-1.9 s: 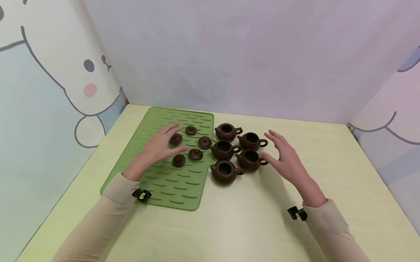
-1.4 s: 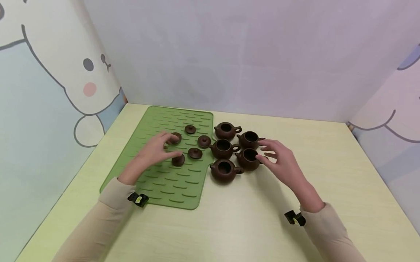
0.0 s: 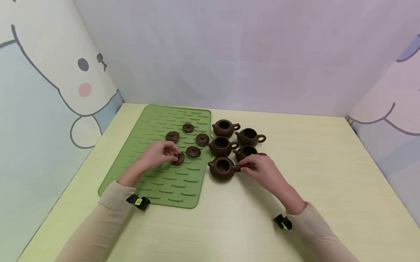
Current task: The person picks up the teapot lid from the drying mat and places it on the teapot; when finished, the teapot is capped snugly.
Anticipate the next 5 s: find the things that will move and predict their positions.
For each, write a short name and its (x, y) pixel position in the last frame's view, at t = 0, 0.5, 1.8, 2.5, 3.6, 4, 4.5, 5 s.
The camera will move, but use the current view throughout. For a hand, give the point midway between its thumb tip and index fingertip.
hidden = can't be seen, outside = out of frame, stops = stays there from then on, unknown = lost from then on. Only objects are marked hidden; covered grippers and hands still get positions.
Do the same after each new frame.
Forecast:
brown clay teapot lid: (178, 158) (184, 156) (217, 160) (223, 166) stops
left hand: (176, 158) (184, 155) (218, 160) (226, 167) (208, 154) (203, 151) (197, 148) (194, 149)
right hand: (241, 170) (241, 170) (241, 169) (241, 170) (252, 161) (258, 156) (264, 154) (261, 156)

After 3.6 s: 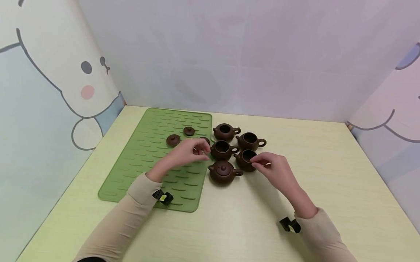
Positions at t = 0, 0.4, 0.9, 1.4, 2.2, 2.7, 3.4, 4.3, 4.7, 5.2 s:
brown clay teapot lid: (194, 155) (194, 155) (194, 155) (195, 155) (195, 153) (200, 149) (211, 146) (229, 147) (239, 148) (246, 152)
left hand: (208, 157) (203, 154) (198, 151) (194, 152) (194, 150) (199, 146) (211, 142) (230, 144) (240, 145) (248, 149)
right hand: (253, 164) (258, 160) (264, 158) (261, 160) stops

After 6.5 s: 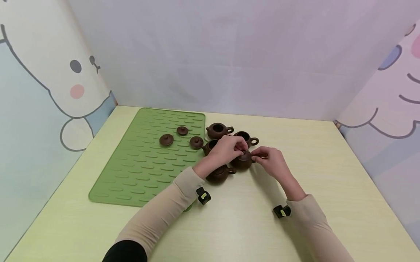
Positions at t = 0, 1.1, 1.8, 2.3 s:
left hand: (246, 152) (227, 140) (207, 134) unknown
right hand: (254, 157) (246, 144) (236, 144) unknown

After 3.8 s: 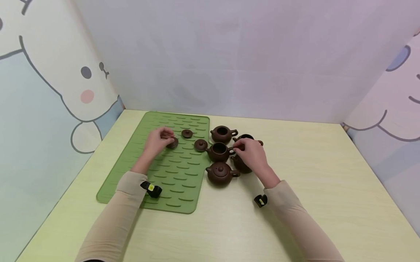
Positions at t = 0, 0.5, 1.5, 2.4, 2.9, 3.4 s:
brown clay teapot lid: (172, 143) (172, 143) (175, 140) (182, 138) (188, 137) (194, 137)
left hand: (172, 137) (169, 139) (173, 136) (180, 134) (185, 133) (192, 132)

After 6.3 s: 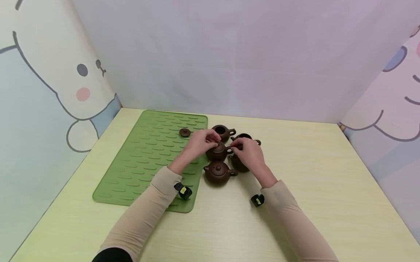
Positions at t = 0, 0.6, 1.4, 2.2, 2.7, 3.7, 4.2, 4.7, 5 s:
brown clay teapot lid: hidden (199, 146) (199, 146) (199, 146) (198, 145) (202, 133) (220, 128) (238, 133) (244, 136)
left hand: (219, 143) (210, 139) (203, 138) (201, 140) (199, 142) (202, 129) (220, 124) (238, 128) (245, 132)
right hand: (232, 147) (241, 143) (253, 140) stops

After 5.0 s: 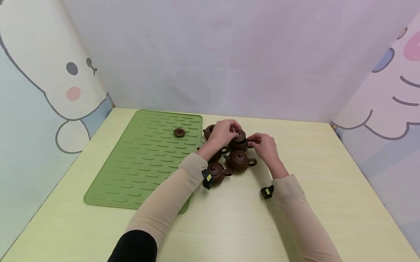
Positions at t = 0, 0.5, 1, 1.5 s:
left hand: (240, 132) (242, 136) (239, 132) (219, 124)
right hand: (250, 141) (250, 141) (251, 138) (244, 129)

